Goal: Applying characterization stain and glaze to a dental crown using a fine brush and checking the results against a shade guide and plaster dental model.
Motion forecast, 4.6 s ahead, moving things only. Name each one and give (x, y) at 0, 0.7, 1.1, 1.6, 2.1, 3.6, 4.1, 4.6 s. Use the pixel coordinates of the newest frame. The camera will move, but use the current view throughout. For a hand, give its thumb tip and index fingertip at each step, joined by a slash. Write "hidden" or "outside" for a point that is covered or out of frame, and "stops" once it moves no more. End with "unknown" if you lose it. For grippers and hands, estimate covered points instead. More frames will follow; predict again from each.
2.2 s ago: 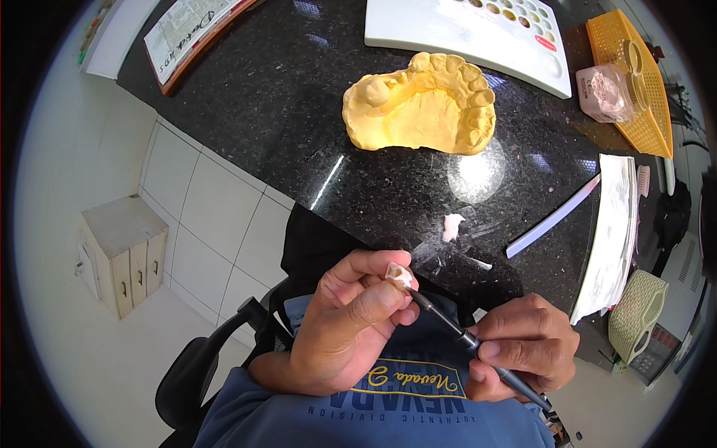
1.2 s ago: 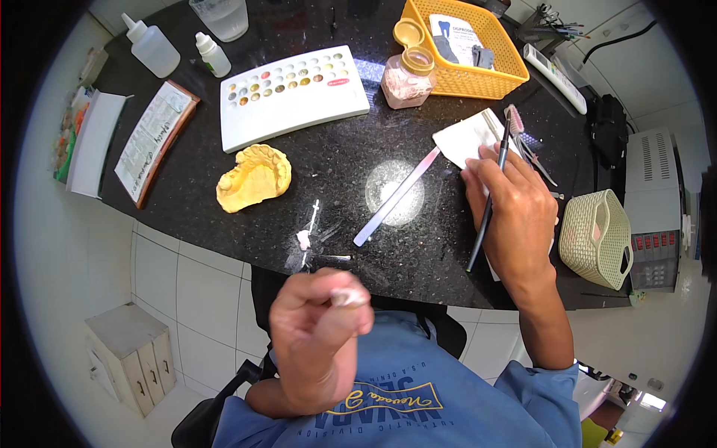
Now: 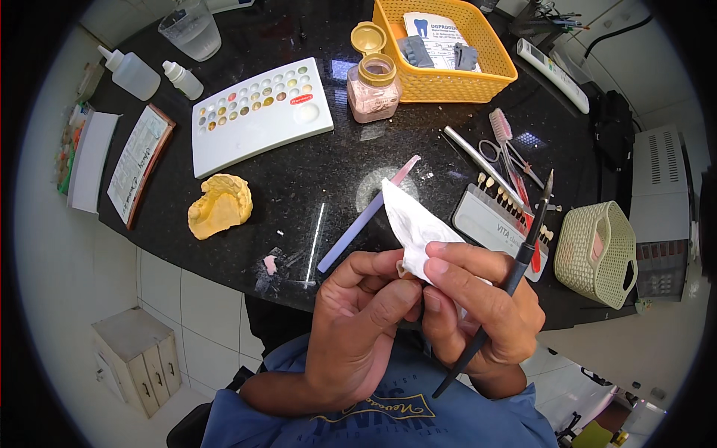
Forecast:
small white dental crown: (403, 269) (368, 290) (247, 320) (261, 307) hidden hidden (273, 308) (272, 308)
black fine-tipped brush: (506, 291) (465, 279) (459, 317) (352, 325) (350, 322) (319, 345) stops
left hand: (403, 284)/(400, 252) (366, 311)/(366, 266) (253, 337)/(243, 306) (260, 318)/(260, 293) unknown
right hand: (422, 289)/(436, 261) (431, 267)/(433, 251) (498, 364)/(445, 229) (330, 307)/(345, 297) (328, 311)/(340, 298) (312, 359)/(321, 342) (306, 363)/(316, 342) (305, 363)/(317, 343)

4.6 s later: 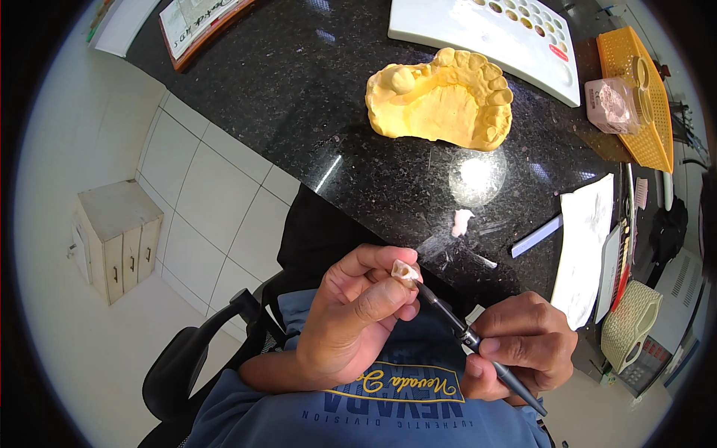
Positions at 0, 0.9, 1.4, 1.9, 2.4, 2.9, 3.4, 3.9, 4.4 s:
small white dental crown: (404, 273) (402, 272) (400, 276) (399, 266) (301, 185) (375, 174) (429, 306) (475, 287) (480, 300)
black fine-tipped brush: (479, 345) (480, 345) (478, 349) (570, 296) hidden hidden hidden (567, 354) (548, 342)
right hand: (451, 365)/(484, 345) (460, 355)/(493, 346) (460, 357)/(491, 350) (563, 329)/(575, 290) unknown

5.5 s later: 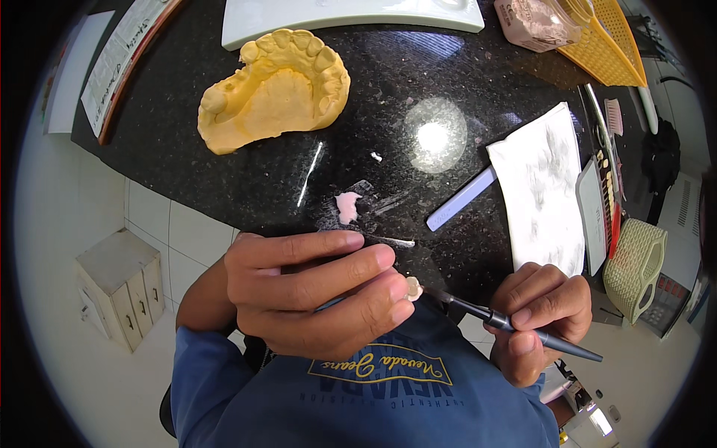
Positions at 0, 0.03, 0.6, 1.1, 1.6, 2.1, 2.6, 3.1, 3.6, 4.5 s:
small white dental crown: (412, 289) (412, 289) (408, 272) (409, 276) (408, 277) (408, 276) (407, 276) (402, 272) (442, 269) (445, 274)
black fine-tipped brush: (511, 323) (511, 324) (498, 334) (499, 331) (493, 336) (496, 333) (504, 336) (564, 243) (576, 264) (595, 274)
white paper tissue: (542, 193) (542, 193) (542, 193) (542, 193) (542, 193) (542, 193) (542, 193) (542, 193) (521, 199) (539, 195)
left hand: (387, 296)/(400, 300) (389, 295)/(401, 298) (385, 281)/(395, 290) (387, 284)/(397, 292) (391, 283)/(405, 290) (389, 281)/(403, 290) (387, 282)/(398, 293) (387, 274)/(395, 286) (416, 274)/(433, 281) (419, 271)/(436, 292)
right hand: (509, 333)/(524, 311) (511, 332)/(526, 310) (478, 337)/(503, 332) (478, 341)/(505, 330) (474, 345)/(498, 338) (479, 342)/(505, 333) (485, 353)/(521, 341) (500, 225)/(531, 183) (512, 260)/(522, 229) (539, 255)/(558, 221)

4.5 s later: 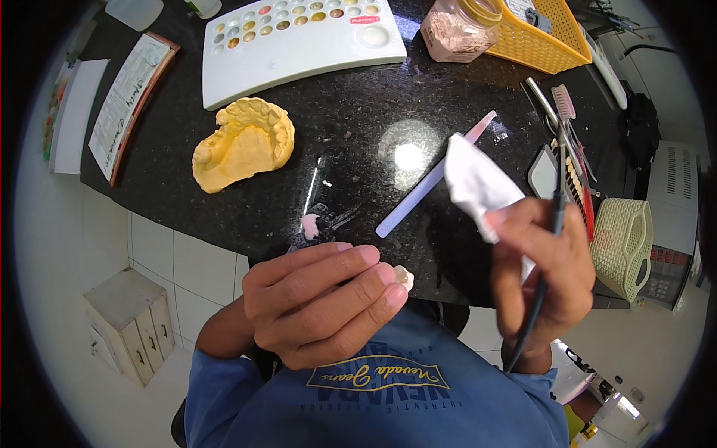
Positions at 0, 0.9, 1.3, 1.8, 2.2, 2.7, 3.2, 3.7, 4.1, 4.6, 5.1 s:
small white dental crown: (403, 278) (282, 280) (177, 243) (141, 145) (340, 31) (524, 77) (559, 122) (543, 119) (518, 100) (560, 209) (584, 249)
black fine-tipped brush: (549, 258) (505, 194) (527, 209) (565, 237) stops
white paper tissue: (484, 196) (557, 272) stops
yellow plaster dental model: (244, 144) (244, 144) (244, 144) (251, 157) (394, 212) (501, 264) (510, 281) (505, 274) (488, 280) (504, 336) (524, 334)
pink and red toothbrush: (575, 151) (575, 151) (575, 151) (575, 151) (575, 151) (610, 134) (587, 235) (618, 236) (575, 245) (588, 166) (589, 155)
left hand: (384, 279)/(393, 292) (283, 263)/(258, 293) (184, 245)/(152, 236) (151, 164)/(142, 129) (343, 59)/(326, 14) (521, 105)/(498, 48) (565, 159)/(547, 101) (546, 153)/(529, 101) (529, 143)/(509, 85) (553, 236)/(550, 181) (560, 268)/(562, 158)
right hand: (497, 251)/(498, 215) (535, 182)/(517, 147) (383, 149)/(383, 103) (289, 132)/(311, 125) (576, 164)/(584, 149) (612, 170)/(613, 156) (617, 254)/(622, 239) (630, 257)/(641, 239) (618, 262)/(629, 249) (587, 234)/(609, 193) (584, 280)/(588, 233)

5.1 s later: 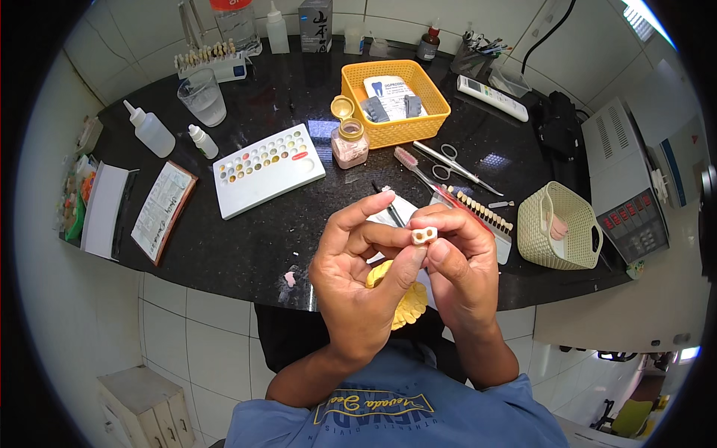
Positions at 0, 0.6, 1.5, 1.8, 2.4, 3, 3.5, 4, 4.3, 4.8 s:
small white dental crown: (423, 235) (449, 220) (453, 217) (445, 224) (419, 244) (407, 262) (408, 268) (407, 271) stops
yellow plaster dental model: (400, 295) (391, 333) (371, 254) (369, 248) (370, 244) (372, 255) (373, 258) stops
left hand: (417, 253)/(384, 197) (392, 267)/(404, 257) (385, 270)/(390, 243) (350, 238)/(381, 210) (354, 253)/(363, 207) (365, 275)/(348, 208) (368, 276)/(356, 211) unknown
right hand: (429, 251)/(418, 225) (460, 225)/(445, 213) (462, 219)/(447, 212) (453, 225)/(441, 218) (424, 245)/(417, 237) (415, 267)/(408, 255) (412, 270)/(405, 260) (411, 277)/(406, 262) (409, 278)/(403, 262) (405, 279)/(401, 263)

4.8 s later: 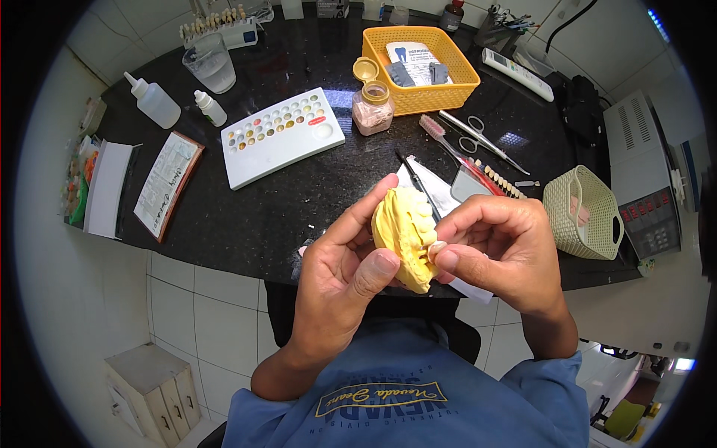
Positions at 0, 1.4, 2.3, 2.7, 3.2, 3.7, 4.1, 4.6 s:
left hand: (395, 247)/(386, 181) (400, 235)/(388, 177) (415, 250)/(392, 180) (412, 247)/(394, 176) (411, 244)/(393, 177) (406, 244)/(392, 177) stops
right hand: (439, 259)/(433, 240) (446, 241)/(439, 232) (452, 242)/(442, 232) (451, 243)/(441, 233) (447, 246)/(438, 234) (448, 244)/(435, 235) (445, 247)/(433, 237) (455, 241)/(447, 229)

